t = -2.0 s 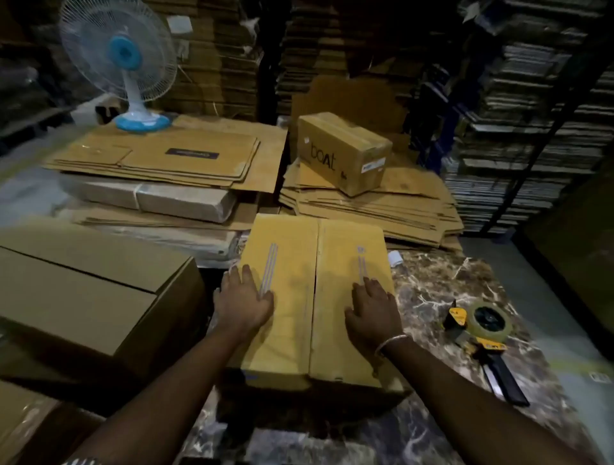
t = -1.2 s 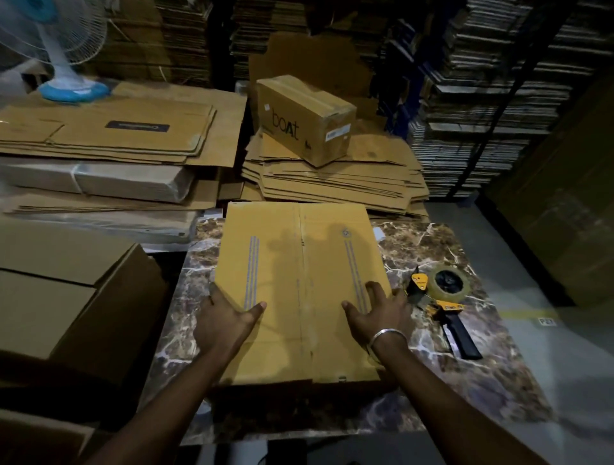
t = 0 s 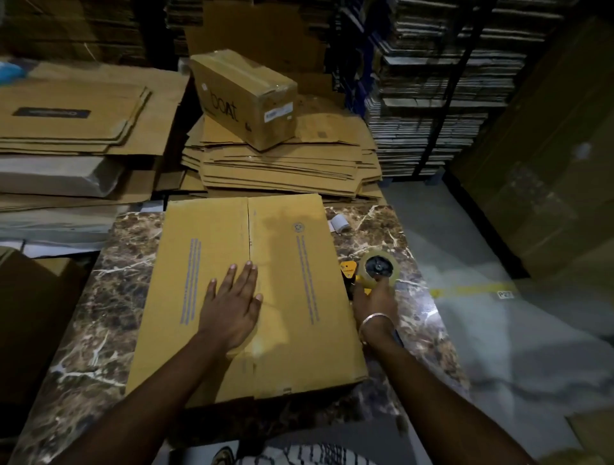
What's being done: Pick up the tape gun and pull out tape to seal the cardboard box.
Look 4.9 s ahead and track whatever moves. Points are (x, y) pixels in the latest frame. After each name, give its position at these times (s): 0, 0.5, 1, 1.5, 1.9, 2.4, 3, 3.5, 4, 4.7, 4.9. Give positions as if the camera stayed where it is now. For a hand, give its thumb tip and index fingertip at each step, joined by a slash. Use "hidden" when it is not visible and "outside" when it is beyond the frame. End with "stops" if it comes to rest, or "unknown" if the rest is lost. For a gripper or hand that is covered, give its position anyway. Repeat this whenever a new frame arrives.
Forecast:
yellow and black tape gun: (372, 283) (373, 288) (374, 248) (308, 240) (293, 257) (290, 251) (287, 246) (272, 255) stops
left hand: (259, 295)/(253, 264) (263, 297)/(260, 269) (273, 309)/(259, 270) (273, 306)/(261, 270) (223, 243)/(256, 266) (229, 245)/(249, 260) (225, 258)/(243, 260) (198, 247)/(229, 261) (215, 258)/(226, 260) (224, 271)/(227, 260) (219, 265)/(219, 259)
right hand: (357, 282)/(374, 285) (365, 305)/(379, 309) (361, 270)/(365, 270) (295, 266)/(297, 278) (279, 298)/(279, 301) (285, 277)/(270, 288) (270, 286)/(280, 271) (258, 296)/(265, 283) (259, 294)/(263, 283) stops

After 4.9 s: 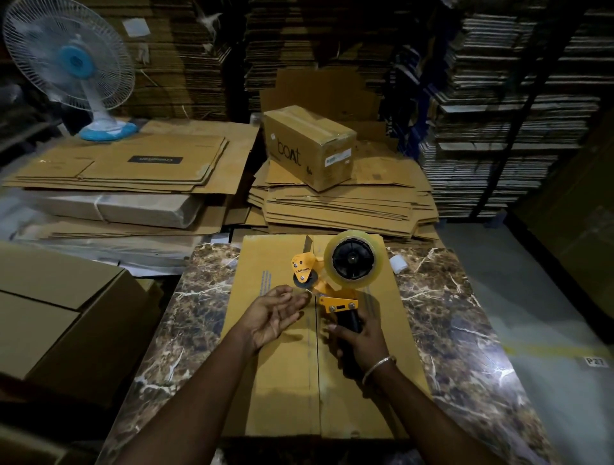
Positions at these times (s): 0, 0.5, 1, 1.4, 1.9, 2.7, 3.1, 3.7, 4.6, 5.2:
yellow and black tape gun: (339, 289) (338, 289) (337, 288) (337, 287) (333, 284) (329, 258) (329, 255) (327, 257) (323, 258) (322, 293)
left hand: (292, 298)/(291, 292) (301, 302)/(307, 299) (301, 292)/(309, 301) (298, 295)/(303, 297) (296, 280)/(304, 274) (313, 227)/(312, 233) (317, 226)/(317, 229) (315, 226)/(317, 233) (313, 236)/(316, 239) (318, 235)/(313, 242)
right hand: (330, 326)/(334, 317) (331, 327)/(336, 319) (328, 330)/(335, 323) (331, 327)/(334, 310) (333, 328)/(330, 305) (313, 294)/(319, 293) (311, 284)/(314, 283) (309, 285)/(313, 283) (309, 293)/(318, 290) (311, 338)/(314, 334)

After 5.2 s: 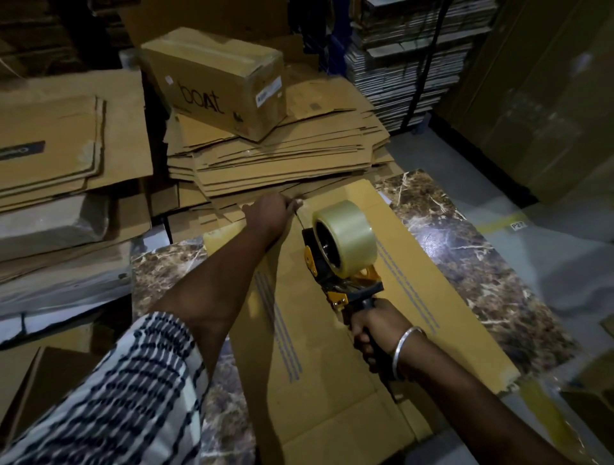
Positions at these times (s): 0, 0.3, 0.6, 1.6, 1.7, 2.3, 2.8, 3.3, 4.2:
yellow cardboard box: (336, 302) (337, 301) (331, 283) (324, 275) (322, 272) (313, 249) (313, 250) (310, 236) (317, 234)
yellow and black tape gun: (345, 276) (346, 275) (333, 249) (352, 279) (350, 275) (362, 265) (369, 281) (388, 282) (413, 307)
left hand: (299, 200)/(293, 210) (306, 234)/(312, 215) (298, 220)/(299, 199) (310, 236)/(311, 218) (310, 235)/(310, 216) (298, 216)/(300, 194) (327, 248)/(327, 226) (321, 232)/(329, 211) (360, 248)/(352, 219)
right hand: (355, 334)/(358, 329) (357, 332)/(370, 330) (344, 298)/(353, 297) (366, 335)/(378, 329) (365, 327)/(376, 323) (381, 318)/(392, 312) (387, 333)/(398, 330) (407, 336)/(419, 331) (434, 367)/(432, 353)

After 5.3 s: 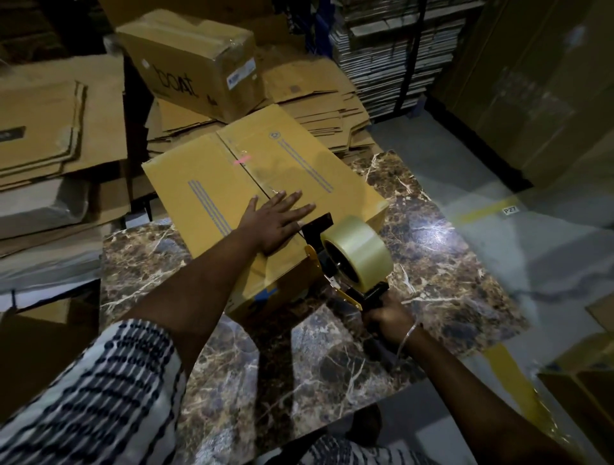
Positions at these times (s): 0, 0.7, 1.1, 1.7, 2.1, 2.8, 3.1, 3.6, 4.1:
yellow and black tape gun: (350, 273) hidden hidden (370, 305) (362, 303) (367, 296) stops

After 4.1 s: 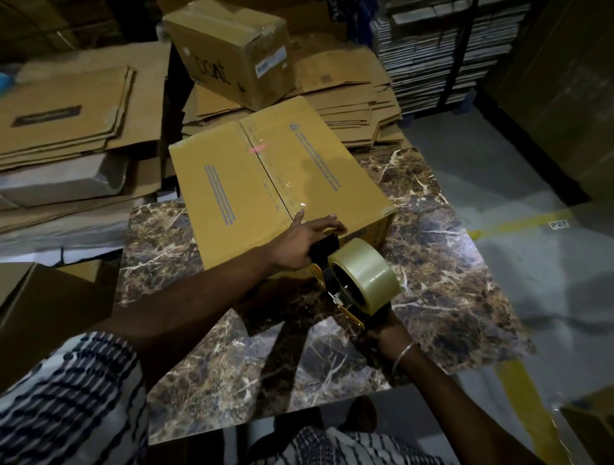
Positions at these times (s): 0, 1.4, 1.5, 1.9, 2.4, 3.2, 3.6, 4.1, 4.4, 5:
yellow cardboard box: (275, 190) (274, 187) (272, 185) (254, 220) (246, 228) (267, 224) (262, 218) (252, 215) (250, 212) (236, 210)
yellow and black tape gun: (355, 290) (420, 262) (425, 253) (355, 220) (243, 242) (309, 205) (280, 226) (260, 222) (247, 227) (237, 226)
left hand: (330, 248)/(337, 243) (334, 250)/(356, 206) (337, 249)/(334, 196) (298, 297)/(301, 250) (277, 317)/(263, 288) (318, 271)/(264, 277) (300, 280)/(245, 285) (279, 254)/(218, 302) (282, 272)/(230, 306) (265, 272)/(225, 299)
right hand: (365, 338)/(360, 312) (405, 311)/(402, 287) (405, 306)/(404, 282) (349, 278)/(361, 286) (255, 299)/(260, 294) (309, 248)/(313, 247) (307, 273)/(295, 265) (285, 268)/(277, 262) (279, 272)/(271, 267) (260, 270)/(260, 266)

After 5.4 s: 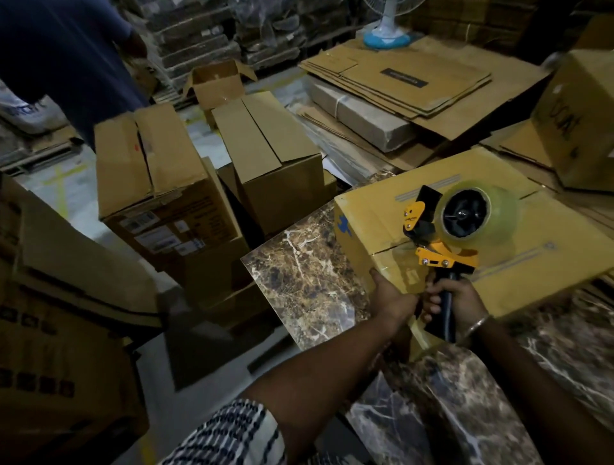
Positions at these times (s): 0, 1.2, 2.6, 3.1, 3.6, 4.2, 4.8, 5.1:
yellow cardboard box: (470, 235) (454, 220) (431, 211) stops
yellow and black tape gun: (453, 244) (414, 216) (400, 191) (383, 200) (377, 208) (372, 208) (373, 210) (377, 212)
left hand: (432, 287)/(381, 265) (391, 252)/(384, 265) (368, 204)/(369, 205) (355, 195)/(353, 198) (345, 181)/(343, 183) (345, 173)/(338, 178) (346, 180)/(343, 187) (345, 180)/(345, 186)
right hand: (429, 290)/(431, 287) (398, 258)/(404, 256) (390, 232)/(391, 228) (378, 242)/(377, 237) (371, 244)/(375, 239) (369, 242)/(371, 239) (371, 244)/(371, 241) (371, 246)/(377, 254)

